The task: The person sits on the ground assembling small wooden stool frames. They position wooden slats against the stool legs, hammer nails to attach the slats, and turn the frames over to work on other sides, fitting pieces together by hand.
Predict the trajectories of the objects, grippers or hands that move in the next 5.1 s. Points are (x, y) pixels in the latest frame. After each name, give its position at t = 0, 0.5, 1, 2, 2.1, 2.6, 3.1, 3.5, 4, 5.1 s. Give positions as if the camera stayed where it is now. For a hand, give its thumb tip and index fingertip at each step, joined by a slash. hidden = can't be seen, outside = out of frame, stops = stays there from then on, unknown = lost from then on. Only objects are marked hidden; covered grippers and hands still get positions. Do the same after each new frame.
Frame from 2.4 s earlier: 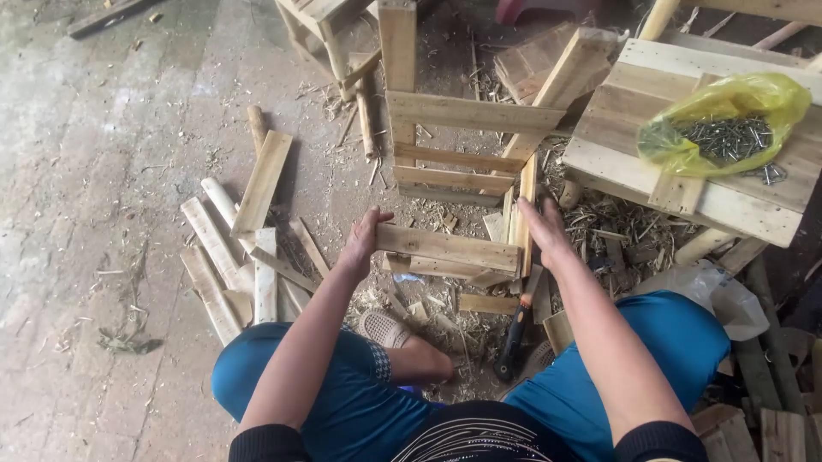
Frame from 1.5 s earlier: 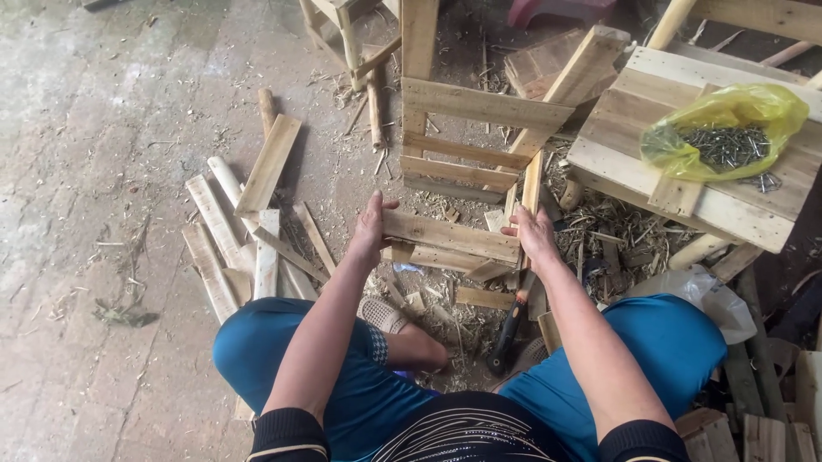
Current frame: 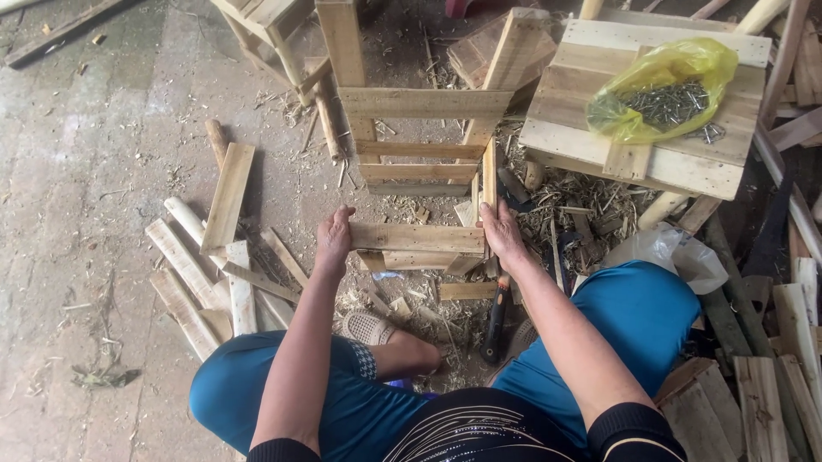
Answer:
left hand: (346, 205)/(358, 209) (329, 199)/(344, 208) (357, 204)/(356, 206) (327, 197)/(326, 197) (331, 197)/(326, 195) (409, 228)/(396, 196) (432, 260)/(435, 220) (417, 251)/(434, 221) (412, 247)/(434, 221) (422, 252)/(432, 211)
right hand: (482, 205)/(487, 194) (479, 216)/(493, 199) (500, 186)/(492, 192) (480, 194)/(490, 188) (480, 195)/(490, 190) (476, 200)/(487, 189) (470, 211)/(485, 191) stops

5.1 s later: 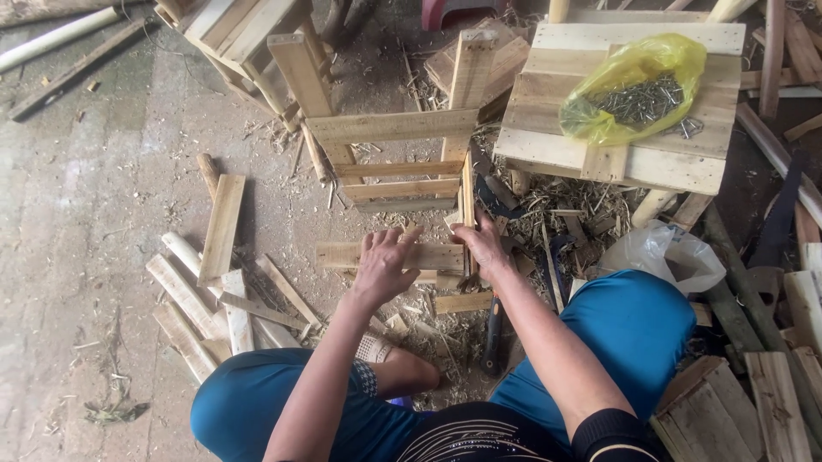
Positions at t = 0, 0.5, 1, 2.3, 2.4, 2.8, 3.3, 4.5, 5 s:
partly built wooden chair frame: (403, 189) (381, 188) (385, 181) (392, 225) (395, 224) (400, 229) (395, 230) (403, 228) (392, 218)
left hand: (412, 271)/(419, 229) (362, 205)/(305, 164) (332, 145)/(280, 147) (362, 239)/(337, 198) (361, 238)/(354, 229) (367, 238)/(354, 241) (368, 240)/(353, 243) (370, 232)/(355, 237) (358, 223)/(342, 228)
right hand: (456, 229)/(471, 204) (440, 234)/(452, 191) (427, 238)/(433, 174) (426, 272)/(408, 222) (424, 276)/(405, 223) (433, 279)/(409, 223) (429, 278)/(405, 223) (430, 275)/(421, 227) (416, 265)/(410, 223)

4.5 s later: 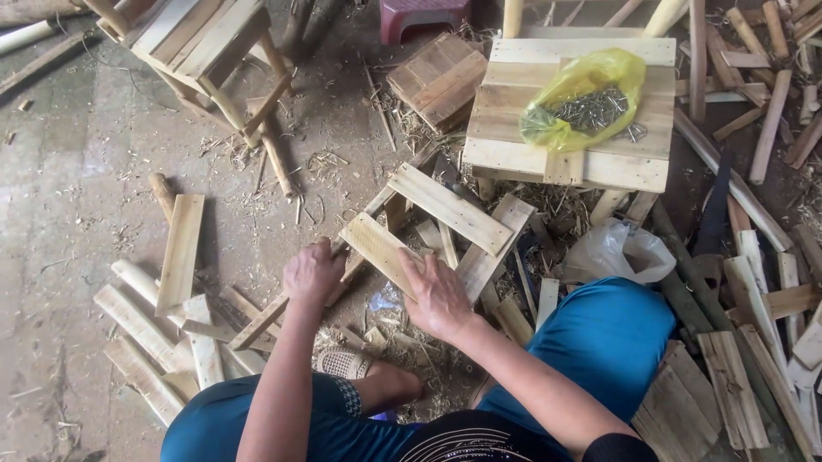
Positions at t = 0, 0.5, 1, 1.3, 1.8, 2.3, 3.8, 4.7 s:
partly built wooden chair frame: (379, 246) (367, 237) (366, 240) (366, 238) (366, 240) (364, 245) (356, 240) (355, 238)
claw hammer with black grip: (474, 327) (474, 327) (474, 327) (474, 327) (474, 327) (475, 322) (538, 332) (393, 153)
left hand: (344, 253)/(329, 259) (332, 245)/(315, 251) (322, 237)/(308, 250) (322, 238)/(307, 247) (317, 231)/(301, 243) (319, 240)/(311, 238) (302, 216)/(304, 213) (302, 224)/(308, 215)
right hand: (410, 292)/(397, 246) (395, 283)/(386, 242) (424, 213)/(435, 174) (418, 215)/(429, 188) (524, 264)/(526, 266) (462, 324)/(473, 313) (516, 346)/(524, 343) (366, 150)/(375, 154)

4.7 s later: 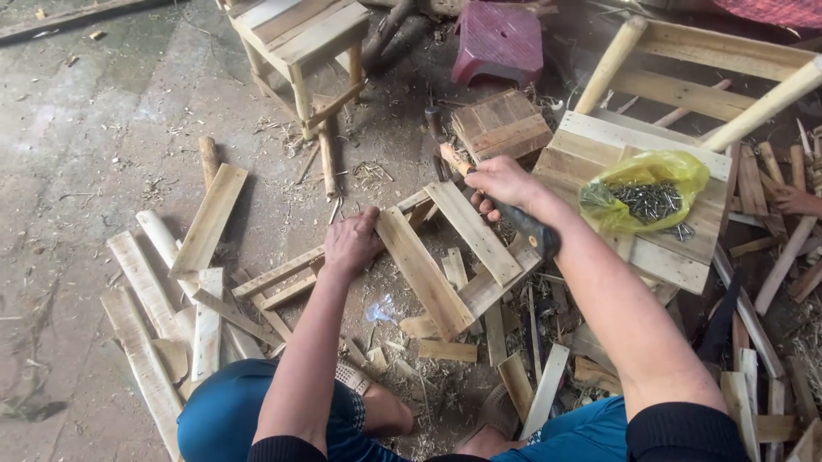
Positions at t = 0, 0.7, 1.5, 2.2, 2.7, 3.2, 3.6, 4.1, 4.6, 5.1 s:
claw hammer with black grip: (491, 190) (497, 178) (492, 233) (562, 258) (572, 267) (539, 266) (498, 257) (475, 197) (480, 198) (482, 190)
left hand: (372, 226)/(377, 219) (376, 227)/(380, 221) (373, 235)/(376, 216) (447, 198)/(437, 196) (442, 189)/(437, 188) (316, 318)/(309, 329) (316, 329)/(314, 335) (361, 265)/(356, 242) (366, 234)/(367, 223) (370, 235)/(370, 229)
right hand: (469, 179)/(472, 185) (485, 177)/(490, 186) (497, 241)/(489, 246) (547, 265)/(534, 252) (557, 279)/(542, 269) (539, 285)/(529, 266) (506, 267)/(493, 270) (478, 202)/(472, 207) (485, 204)/(478, 203) (481, 192)/(476, 193)

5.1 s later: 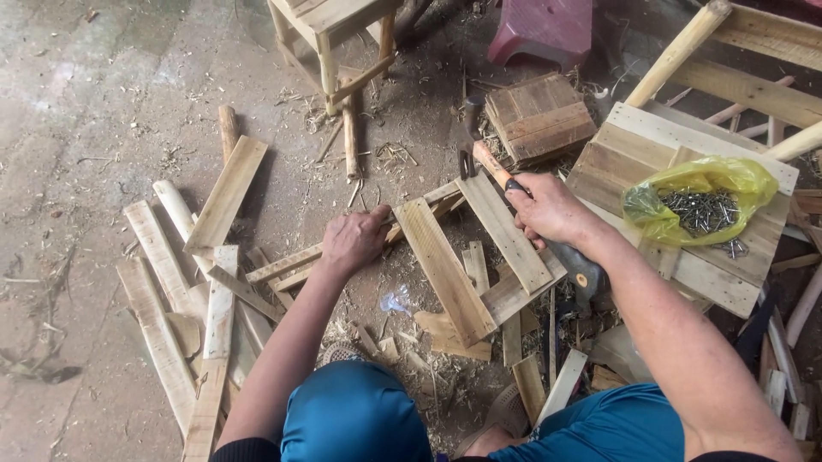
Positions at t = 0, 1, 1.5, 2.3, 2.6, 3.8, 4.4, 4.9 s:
claw hammer with black grip: (520, 195) (520, 178) (515, 182) (513, 190) (515, 190) (525, 215) (498, 236) (554, 256)
left hand: (387, 226)/(387, 218) (388, 225)/(391, 219) (385, 220)/(389, 219) (385, 216)/(389, 216) (386, 216)/(391, 214) (377, 211)/(383, 208) (378, 214)/(378, 210) (389, 207)/(394, 178)
right hand: (514, 194)/(506, 193) (513, 178)/(516, 196) (511, 183)/(514, 198) (511, 192)/(513, 206) (513, 194)/(514, 202) (524, 221)/(516, 207) (499, 249)/(494, 224) (551, 269)/(548, 240)

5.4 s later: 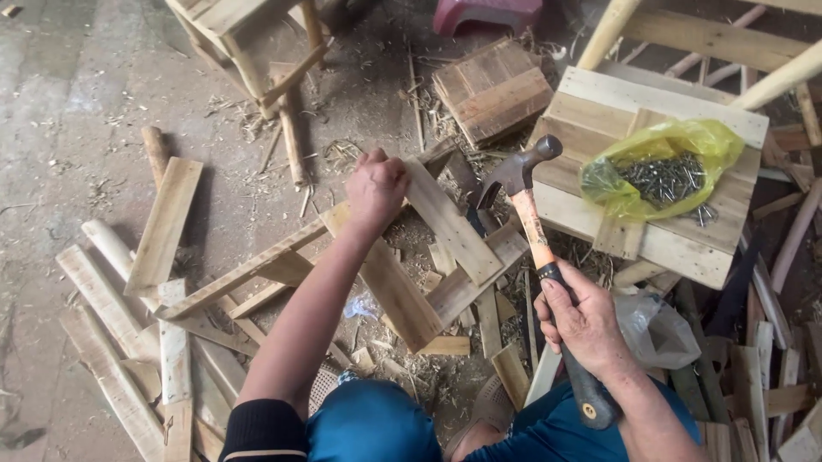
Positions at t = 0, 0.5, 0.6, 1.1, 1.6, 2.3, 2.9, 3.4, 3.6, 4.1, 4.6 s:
claw hammer with black grip: (548, 269) (561, 285) (560, 282) (555, 280) (549, 280) (527, 281) (462, 252) (433, 226) (411, 215) (397, 187) (390, 194)
left hand: (407, 179)/(400, 175) (394, 185)/(388, 174) (396, 186)/(389, 173) (394, 178)/(391, 175) (382, 167)/(382, 177) (299, 337)/(298, 338) (299, 322)/(300, 322) (283, 294)/(271, 291) (313, 239)/(285, 213) (318, 228)/(310, 223) (321, 227)/(314, 221)
right hand: (550, 283)/(541, 256) (563, 296)/(551, 271) (561, 293)/(549, 270) (556, 291)/(544, 267) (548, 294)/(536, 274) (528, 298)/(515, 266) (464, 272)/(451, 236) (431, 244)/(419, 221) (412, 222)/(399, 216) (386, 190)/(389, 191) (382, 193)/(392, 213)

